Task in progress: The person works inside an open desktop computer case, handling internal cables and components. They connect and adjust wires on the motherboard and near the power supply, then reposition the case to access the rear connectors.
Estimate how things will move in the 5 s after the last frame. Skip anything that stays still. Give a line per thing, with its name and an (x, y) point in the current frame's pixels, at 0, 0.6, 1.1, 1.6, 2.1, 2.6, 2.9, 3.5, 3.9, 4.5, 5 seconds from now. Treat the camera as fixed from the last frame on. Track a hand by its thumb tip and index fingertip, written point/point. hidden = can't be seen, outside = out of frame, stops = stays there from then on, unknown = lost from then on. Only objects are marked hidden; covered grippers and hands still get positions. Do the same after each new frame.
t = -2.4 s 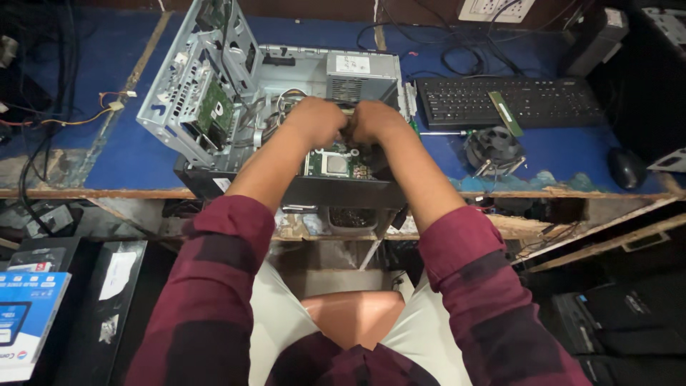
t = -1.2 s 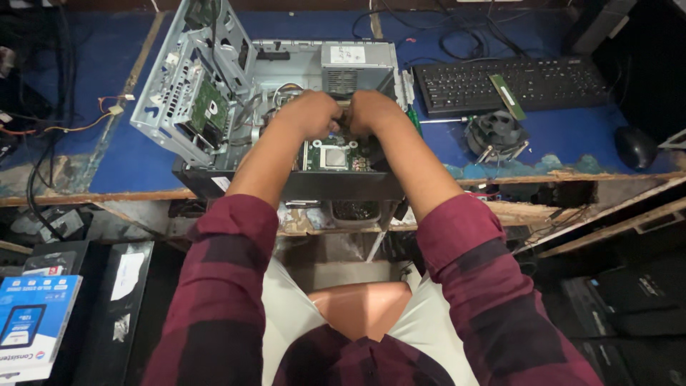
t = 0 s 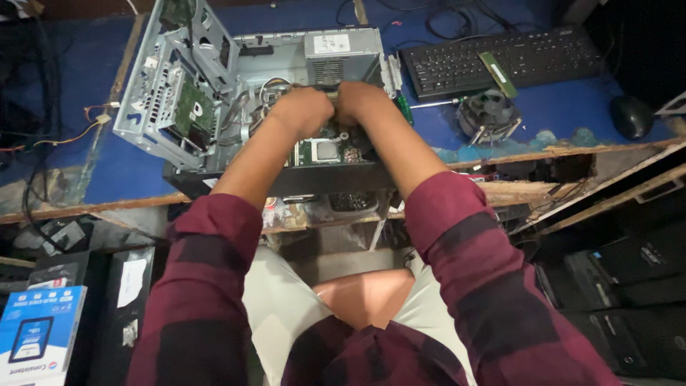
left hand: (316, 120)/(315, 120) (320, 118)/(317, 118) (317, 120)/(319, 114) (327, 116)/(324, 108) (293, 82)/(283, 71) (316, 55)/(323, 41) (329, 94)/(337, 74) (322, 57)/(335, 32) (349, 102)/(350, 78) (348, 79)/(341, 88) (346, 83)/(341, 83)
right hand: (345, 122)/(348, 108) (345, 126)/(348, 106) (342, 122)/(345, 106) (343, 122)/(347, 104) (340, 122)/(345, 109) (348, 51)/(341, 49) (367, 31)/(369, 26) (367, 35)/(370, 29) (370, 39)/(372, 33) (364, 47)/(367, 44) (363, 48)/(367, 43)

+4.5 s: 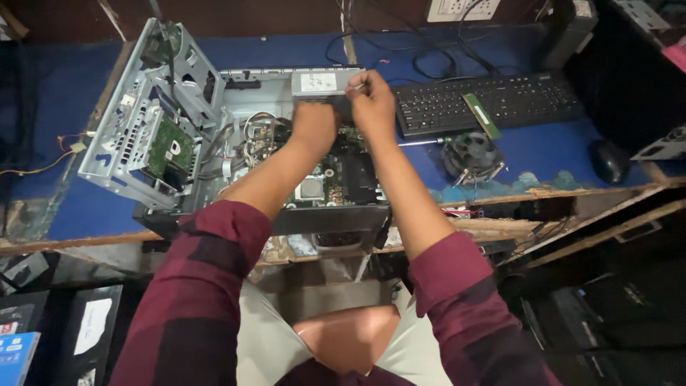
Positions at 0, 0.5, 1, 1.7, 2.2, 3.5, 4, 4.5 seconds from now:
left hand: (333, 119)/(326, 127) (331, 123)/(326, 123) (334, 121)/(330, 123) (333, 123)/(327, 125) (333, 119)/(331, 123) (342, 109)/(340, 109) (340, 122)/(337, 123) (341, 127)/(337, 131)
right hand: (349, 91)/(352, 88) (348, 92)/(352, 88) (346, 92)/(350, 89) (347, 93)/(351, 90) (343, 146)/(343, 122) (334, 155)/(347, 149) stops

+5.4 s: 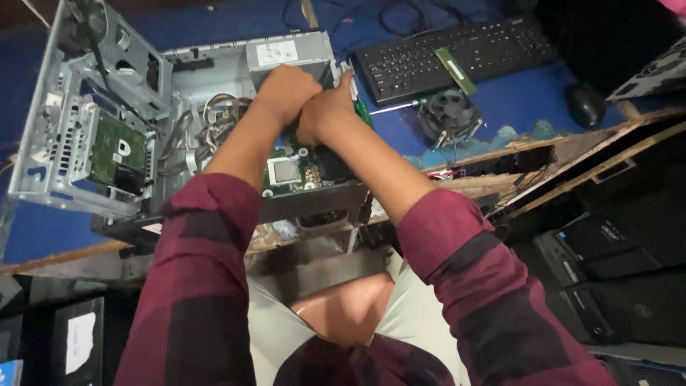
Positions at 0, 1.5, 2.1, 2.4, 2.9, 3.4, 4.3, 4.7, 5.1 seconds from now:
left hand: (306, 98)/(305, 100) (311, 90)/(312, 91) (313, 101)/(310, 102) (315, 97)/(317, 97) (320, 97)/(314, 98) (312, 95)/(308, 97) (282, 83)/(278, 30) (289, 109)/(273, 38) (290, 112)/(286, 40)
right hand: (313, 133)/(315, 120) (310, 131)/(315, 121) (313, 135)/(313, 123) (312, 137)/(315, 118) (311, 136)/(313, 122) (309, 129)/(315, 120) (327, 75)/(325, 66) (330, 92)/(324, 72) (312, 76)/(313, 70)

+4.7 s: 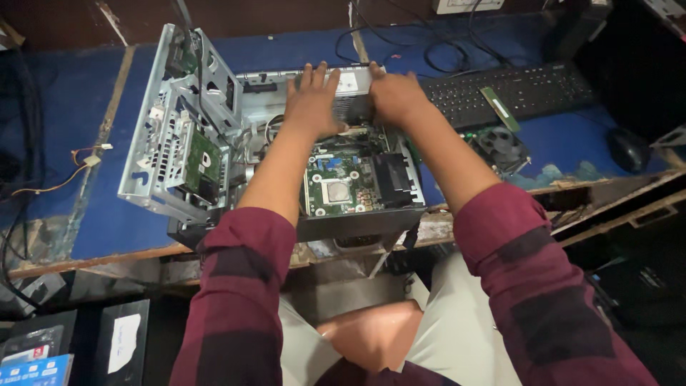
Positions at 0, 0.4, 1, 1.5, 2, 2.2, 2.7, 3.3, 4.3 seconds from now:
left hand: (342, 133)/(336, 69) (342, 136)/(347, 71) (335, 131)/(346, 75) (334, 121)/(344, 67) (333, 116)/(341, 66) (334, 118)/(337, 69) (343, 134)/(338, 70) (335, 128)/(339, 72) (336, 135)/(336, 73)
right hand: (382, 120)/(378, 102) (368, 105)/(367, 99) (361, 103)/(357, 85) (358, 109)/(355, 98) (358, 111)/(353, 96) (351, 108)/(343, 87) (365, 105)/(361, 92) (354, 113)/(352, 99) (363, 110)/(366, 99)

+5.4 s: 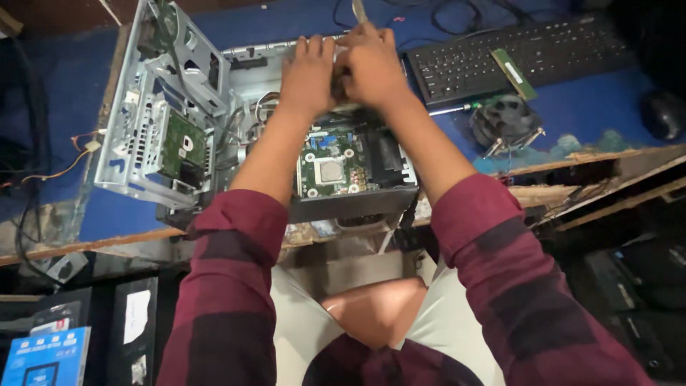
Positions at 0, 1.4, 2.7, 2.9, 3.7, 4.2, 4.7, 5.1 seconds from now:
black cable with blue connector: hidden (336, 75) (346, 62) (345, 64) (340, 73) (328, 66) (296, 38) (294, 38)
left hand: (329, 96)/(329, 43) (336, 109)/(309, 40) (331, 111)/(313, 40) (331, 110)/(314, 39) (321, 114)/(309, 44) (316, 97)/(301, 49) (291, 71)/(287, 58) (289, 69)/(288, 59)
right hand: (347, 82)/(339, 75) (339, 100)/(336, 77) (346, 80)/(347, 64) (349, 86)/(349, 78) (338, 83)/(340, 80) (349, 84)/(347, 84) (337, 76)/(321, 67) (405, 38)/(398, 32)

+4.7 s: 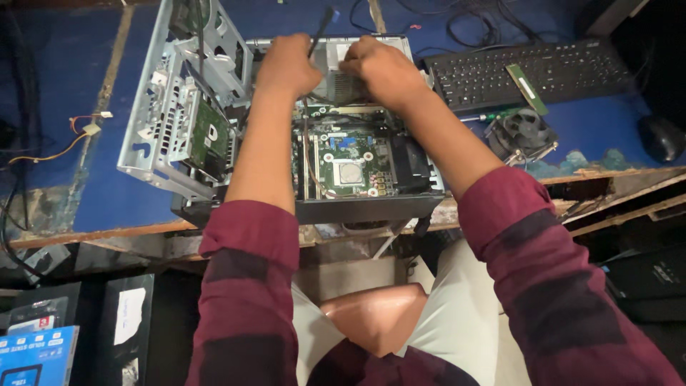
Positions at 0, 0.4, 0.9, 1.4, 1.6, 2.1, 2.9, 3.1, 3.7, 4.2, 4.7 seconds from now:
black cable with blue connector: (318, 34) (317, 35) (323, 44) (349, 64) (353, 77) (376, 86) (382, 79) (381, 79) (382, 79) (379, 81) (370, 85)
left hand: (311, 67)/(307, 54) (309, 65)/(308, 55) (315, 68)/(313, 67) (321, 90)/(320, 80) (322, 98)/(322, 86) (353, 90)/(353, 88) (360, 96)/(362, 98) (360, 97)/(361, 96) (360, 102)/(361, 103) (368, 101)/(359, 102) (359, 103)/(348, 96)
right hand: (358, 77)/(343, 67) (432, 44)/(426, 38) (460, 148)/(449, 141) (385, 91)/(378, 73) (374, 98)/(367, 91) (393, 78)/(387, 27) (398, 70)/(405, 22) (400, 72)/(405, 22) (400, 67)/(406, 15) (396, 66)/(404, 19) (394, 73)/(404, 24)

